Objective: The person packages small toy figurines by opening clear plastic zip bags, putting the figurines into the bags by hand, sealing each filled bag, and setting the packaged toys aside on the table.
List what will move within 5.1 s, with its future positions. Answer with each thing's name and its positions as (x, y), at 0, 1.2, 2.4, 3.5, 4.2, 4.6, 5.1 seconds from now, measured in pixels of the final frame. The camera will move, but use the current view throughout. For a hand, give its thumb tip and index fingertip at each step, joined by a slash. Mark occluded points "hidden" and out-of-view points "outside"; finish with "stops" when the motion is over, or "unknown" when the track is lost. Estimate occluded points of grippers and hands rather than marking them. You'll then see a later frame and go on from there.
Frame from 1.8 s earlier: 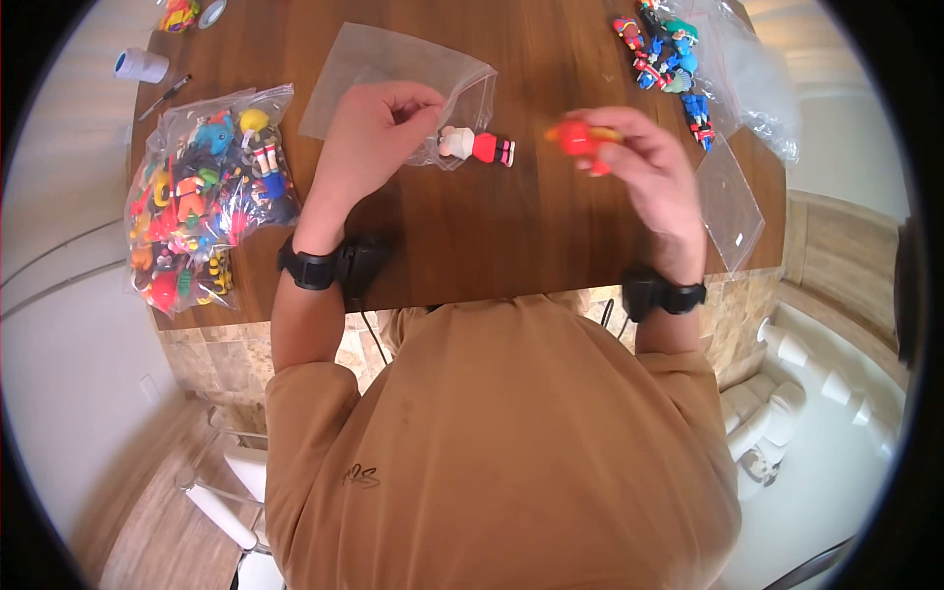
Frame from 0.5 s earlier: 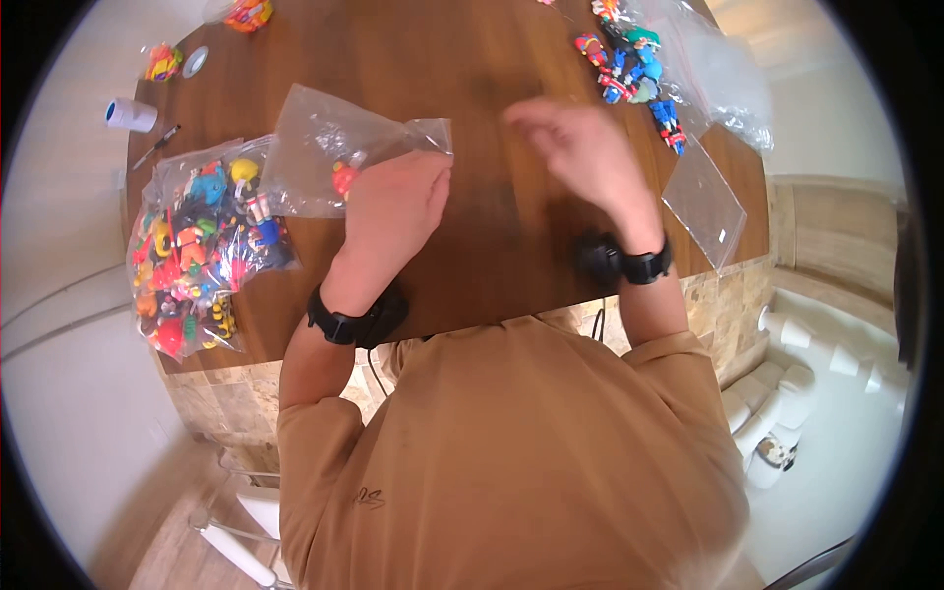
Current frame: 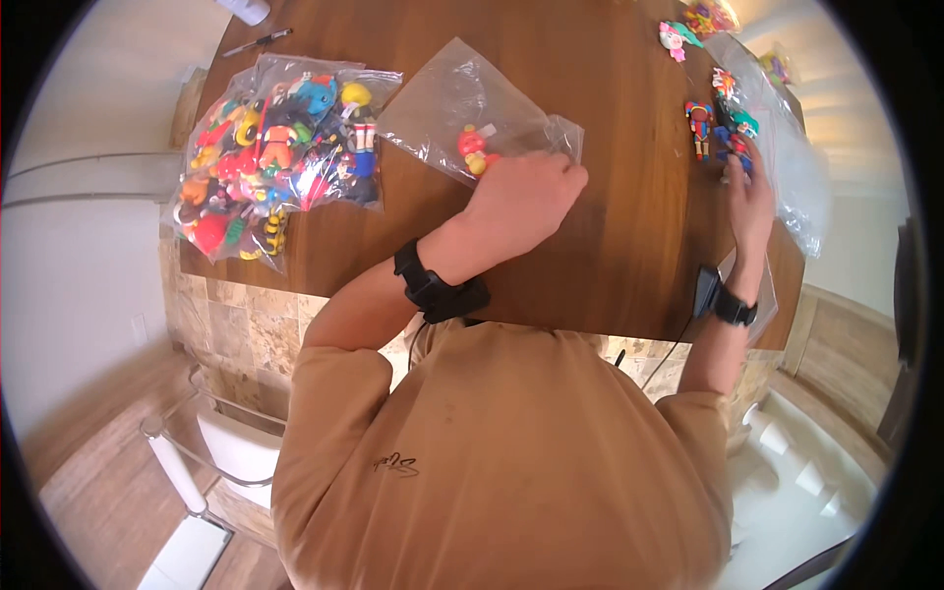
dark blue figurine: (733, 147) (508, 118) (508, 118) (508, 118) (508, 118) (508, 118) hidden
gray-green headed figurine: hidden (729, 171) hidden hidden (539, 121) (539, 121) hidden
red and blue jester figurine: (699, 127) (699, 127) (699, 127) (576, 185) (451, 131) stops
blue and red robot figurine: (742, 207) (742, 207) (742, 207) (742, 207) (740, 201) (732, 201) (571, 182)
left hand: (557, 190)/(559, 185) (552, 168)/(546, 170) (573, 159)/(578, 154) (570, 158)/(570, 153) (556, 173)/(551, 172) (560, 162)/(558, 163) (563, 151)/(562, 151)
right hand: (725, 159)/(731, 138) (728, 181)/(738, 154) (559, 164)/(561, 166) (582, 182)/(566, 170) (738, 205)/(752, 195) (726, 203)/(738, 190) (556, 177)/(547, 162)

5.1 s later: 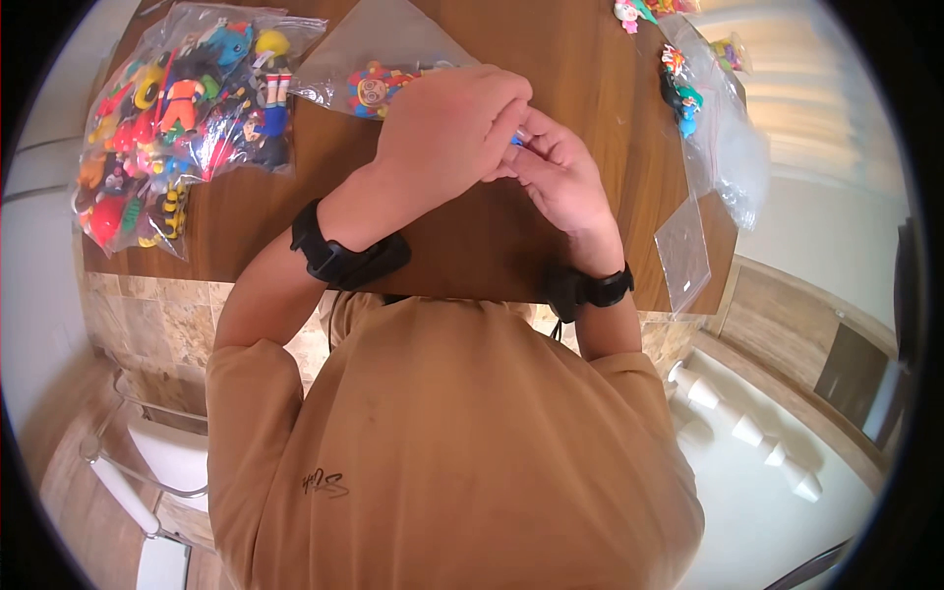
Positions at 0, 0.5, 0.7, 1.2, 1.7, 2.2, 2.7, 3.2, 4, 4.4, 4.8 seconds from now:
clear plastic zip bag: (389, 62) (411, 70) (415, 71) (417, 69) (387, 73) (404, 71) (440, 57) (447, 54) (407, 58) (394, 68) (396, 67)
blue and red robot figurine: (518, 140) (448, 72) (448, 72) (448, 72) hidden hidden hidden hidden hidden hidden hidden
light blue bunny-hood figurine: (687, 124) (687, 124) (687, 124) (693, 136) (535, 152) (548, 139) (595, 165) (631, 169) (602, 102) stops
left hand: (513, 105)/(510, 105) (507, 120)/(502, 120) (507, 127)/(501, 129) (506, 128)/(501, 127) (516, 102)/(517, 106) (532, 110)/(530, 114) (512, 104)/(512, 105) stops
right hand: (500, 134)/(490, 117) (622, 118)/(623, 110) (686, 117)/(700, 109) (713, 147)/(687, 118) (563, 136)/(523, 139) (562, 146)/(531, 117) (600, 164)/(553, 145) (624, 162)/(573, 157) (598, 114)/(604, 93) (628, 152)/(635, 124) (628, 163)/(634, 136)

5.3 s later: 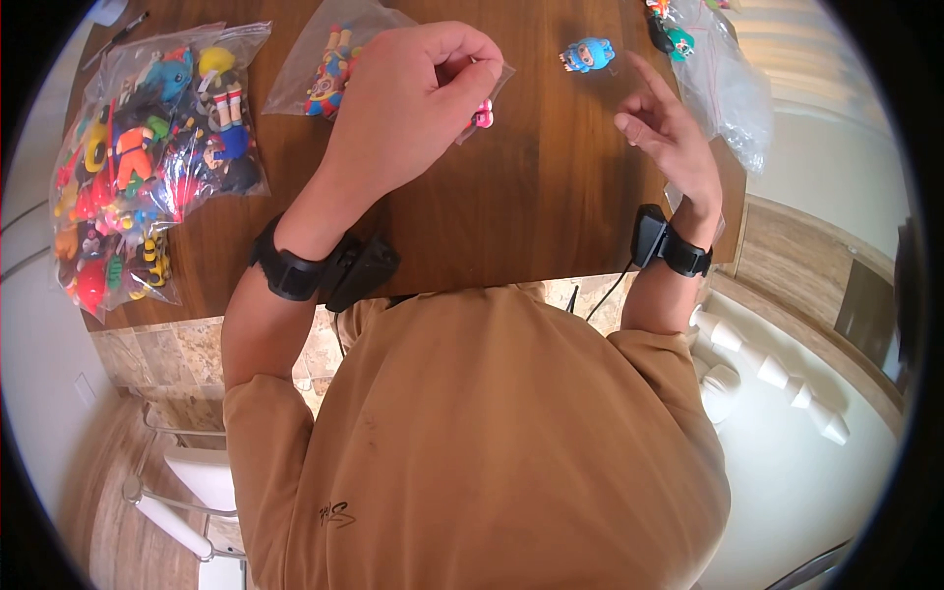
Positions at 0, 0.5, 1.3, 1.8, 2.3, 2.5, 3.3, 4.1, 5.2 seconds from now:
light blue bunny-hood figurine: (587, 56) (587, 56) (587, 56) (602, 54) (600, 68) (600, 68) (581, 45) (590, 30) (590, 30)
right hand: (617, 119)/(617, 66) (630, 104)/(633, 54) (647, 84)/(647, 55) (612, 51)/(634, 50) (620, 56)/(643, 46) (635, 53)/(651, 48) (575, 60)/(569, 19) (617, 50)/(634, 19) (573, 62)/(604, 12)

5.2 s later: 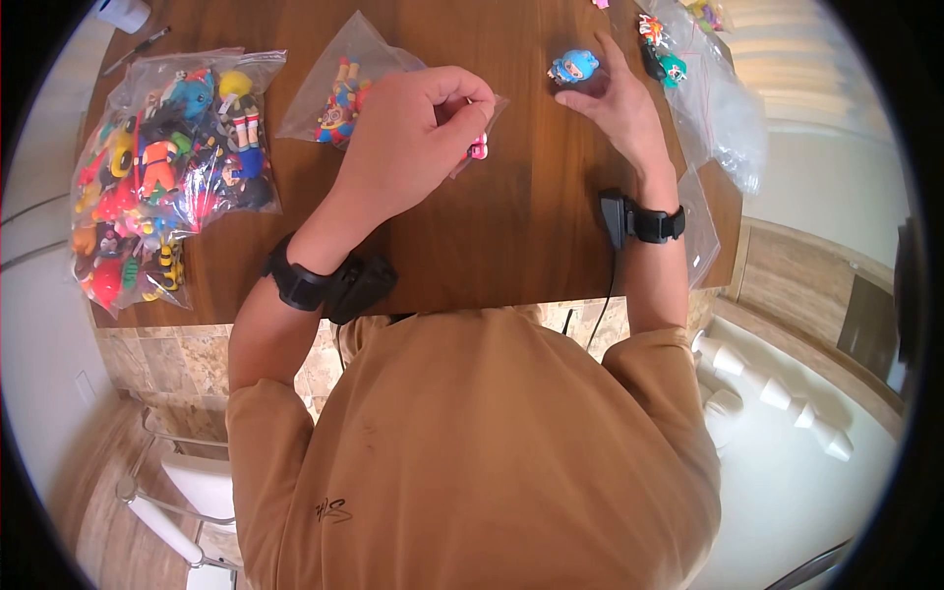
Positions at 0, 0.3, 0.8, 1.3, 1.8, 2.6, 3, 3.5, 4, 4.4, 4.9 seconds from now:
clear plastic zip bag: (357, 86) (357, 84) (356, 84) (375, 78) (495, 87) (537, 96) (575, 117) (591, 148) (637, 181) (621, 241) (559, 247)
light blue bunny-hood figurine: (574, 66) (574, 66) (574, 66) (544, 129) (509, 72) (535, 67) (576, 85) (606, 113) (647, 179) (599, 248) (512, 254)
left hand: (482, 111)/(486, 117) (481, 112)/(483, 120) (482, 112)/(483, 117) (490, 108)/(491, 112) (479, 33)/(484, 31) (451, 62)/(459, 54) (537, 136)/(573, 78) (531, 98)/(548, 93) (551, 201)/(571, 194) (523, 245)/(534, 245) (456, 270)/(474, 235)
right hand: (566, 93)/(595, 43) (587, 114)/(614, 66) (587, 114)/(610, 70) (546, 137)/(545, 99) (504, 96)/(511, 44) (591, 125)/(598, 116) (613, 143)/(605, 132) (617, 194)/(614, 185) (673, 211)/(678, 206) (684, 243)/(695, 238) (652, 241)/(664, 235)

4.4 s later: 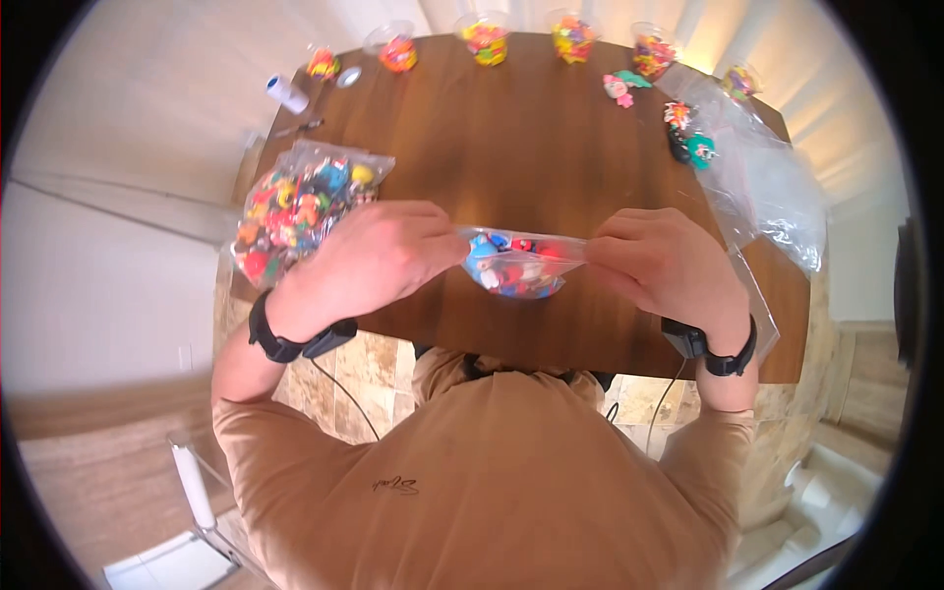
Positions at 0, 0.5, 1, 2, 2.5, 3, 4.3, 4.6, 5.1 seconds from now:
clear plastic zip bag: (516, 261) (466, 257) (504, 282) (499, 273) (523, 244) (521, 240) (524, 283) (525, 285) (516, 284)
light blue bunny-hood figurine: (481, 257) (432, 252) hidden hidden hidden hidden hidden hidden (490, 268)
left hand: (445, 258)/(444, 254) (409, 265)/(409, 244) (515, 272)/(509, 252) (504, 277)/(514, 264) (514, 279)/(524, 270) (504, 285)/(515, 269) (490, 272)/(494, 260) (481, 262)/(480, 255) (451, 249)/(452, 244)
right hand: (606, 274)/(613, 267) (549, 263)/(550, 255) (557, 279)/(550, 270) (535, 276)/(536, 272) (534, 286)/(542, 284) (527, 292)/(545, 292) (542, 289)/(549, 281) (561, 289)/(562, 280) (571, 296)/(575, 286)

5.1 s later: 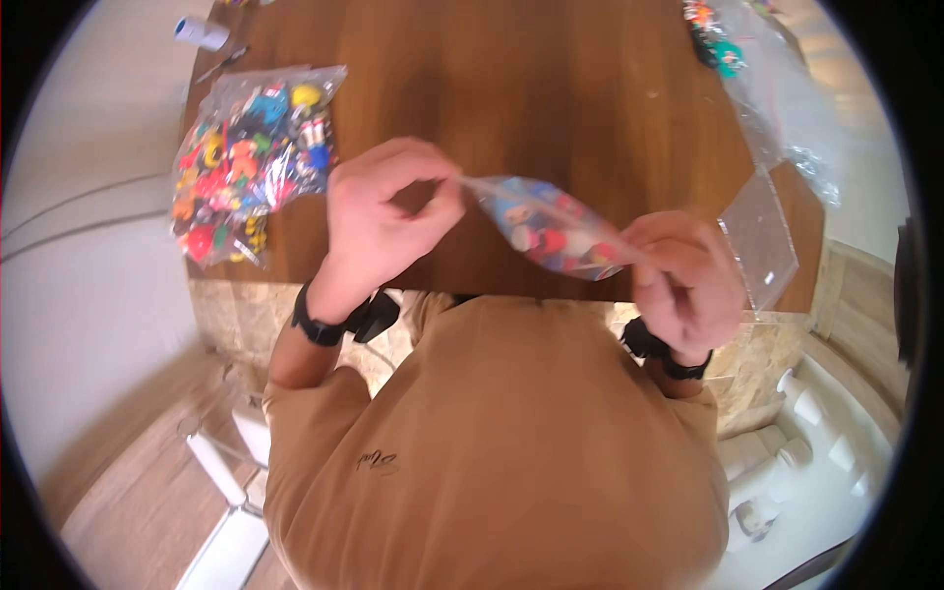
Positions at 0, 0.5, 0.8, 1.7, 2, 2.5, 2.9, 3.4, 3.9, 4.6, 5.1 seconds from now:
clear plastic zip bag: (549, 227) (581, 220) (580, 235) (373, 199) (368, 193) (320, 169) stops
clear zip bag with white label: (758, 239) (758, 239) (758, 239) (758, 239) (757, 232) (709, 211) (605, 162) (542, 81) (535, 58) (485, 51) (502, 57)
red and yellow bear figurine: hidden hidden hidden (437, 186) (425, 189) (364, 158) stops
light blue bunny-hood figurine: (510, 206) (569, 188) (574, 216) (338, 222) (331, 228) (293, 207) (297, 198) stops
black figurine: (704, 47) (704, 47) (704, 47) (704, 47) (704, 47) (704, 47) (704, 47) (704, 47) (704, 47) (697, 52) (601, 111)
left hand: (447, 182)/(447, 175) (531, 243)/(555, 163) (594, 292)/(628, 221) (394, 238)/(366, 170) (373, 233)/(354, 181) (312, 197)/(298, 171) (285, 187)/(222, 194) (570, 163)/(544, 155) (511, 91)/(511, 89) (524, 92)/(519, 92) (540, 114)/(537, 108)
right hand: (633, 251)/(648, 246) (663, 262)/(676, 258) (688, 277)/(696, 272) (764, 300)/(769, 301) (773, 299)/(771, 298) (765, 284)/(769, 266) (681, 250)/(682, 237) (569, 230)/(566, 195) (709, 113)/(699, 82) (694, 66)/(698, 46) (613, 118)/(613, 103)

